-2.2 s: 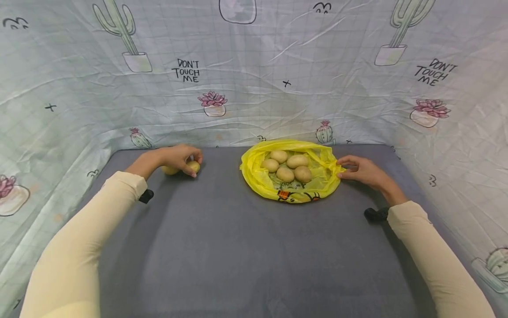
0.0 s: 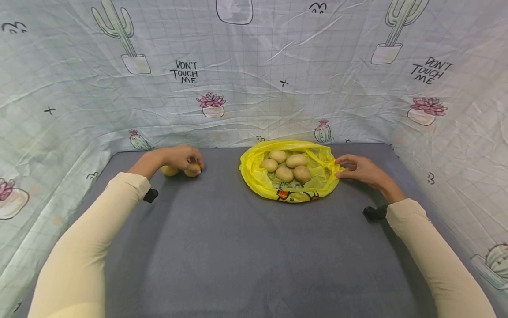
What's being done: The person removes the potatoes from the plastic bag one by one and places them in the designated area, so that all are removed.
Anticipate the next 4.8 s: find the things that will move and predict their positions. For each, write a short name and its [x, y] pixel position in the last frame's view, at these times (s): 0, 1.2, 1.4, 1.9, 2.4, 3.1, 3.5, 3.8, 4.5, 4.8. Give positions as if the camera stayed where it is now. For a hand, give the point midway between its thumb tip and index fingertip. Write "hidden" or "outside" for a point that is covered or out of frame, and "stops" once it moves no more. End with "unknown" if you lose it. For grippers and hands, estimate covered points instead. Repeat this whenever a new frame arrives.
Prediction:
left hand: [199, 171] [242, 166] [249, 166] [257, 166] [269, 165] [288, 171] [291, 174] [289, 177] [287, 178] [290, 183]

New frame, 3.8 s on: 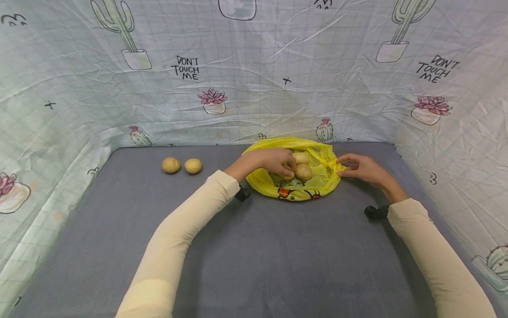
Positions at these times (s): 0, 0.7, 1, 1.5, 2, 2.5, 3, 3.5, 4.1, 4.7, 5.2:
oval yellow potato: [287, 175] [286, 175] [287, 177] [288, 178] [291, 175] [291, 173] [288, 174] [286, 176] [281, 176] [280, 178] [275, 176]
left hand: [290, 176] [288, 177] [291, 181] [293, 183] [294, 179] [294, 182] [293, 183] [290, 184] [285, 183] [284, 185] [279, 182]

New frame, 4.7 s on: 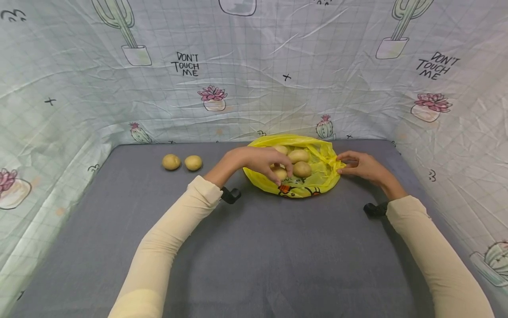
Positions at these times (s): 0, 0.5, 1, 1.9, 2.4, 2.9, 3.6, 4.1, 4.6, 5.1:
oval yellow potato: [279, 174] [275, 173] [270, 171] [263, 170] [256, 168] [249, 168] [243, 170] [238, 170] [233, 168] [229, 167]
left hand: [284, 181] [279, 179] [274, 178] [267, 176] [261, 175] [254, 175] [247, 177] [243, 176] [236, 174] [233, 174]

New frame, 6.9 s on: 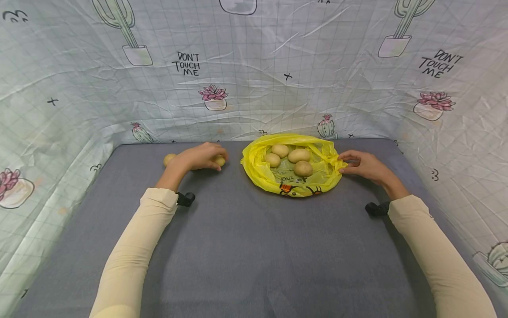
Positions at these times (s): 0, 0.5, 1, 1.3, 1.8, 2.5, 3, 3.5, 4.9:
left hand: [222, 166] [222, 167] [223, 167] [225, 165] [240, 160] [257, 165] [265, 168] [287, 169] [312, 175]

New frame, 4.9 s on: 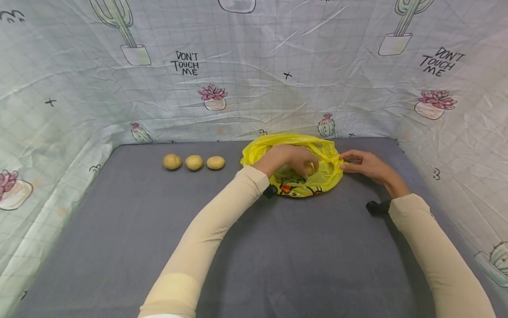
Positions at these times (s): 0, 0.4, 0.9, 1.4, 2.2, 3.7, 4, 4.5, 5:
brownish potato: [304, 169] [304, 169] [301, 170] [304, 170] [307, 170] [301, 170] [299, 170] [288, 172] [280, 172]
left hand: [312, 174] [311, 175] [312, 175] [314, 172] [320, 170] [307, 178] [304, 177] [293, 178] [285, 178]

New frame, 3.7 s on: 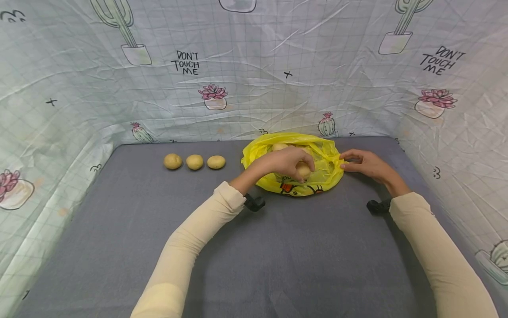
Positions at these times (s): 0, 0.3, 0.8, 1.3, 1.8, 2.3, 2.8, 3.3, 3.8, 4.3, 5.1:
brownish potato: [302, 170] [299, 169] [289, 171] [281, 171] [273, 170] [266, 170] [258, 169] [248, 168] [239, 169] [232, 170] [217, 171]
left hand: [307, 178] [305, 176] [293, 177] [286, 177] [279, 177] [272, 175] [265, 173] [254, 172] [244, 173] [237, 174] [222, 175]

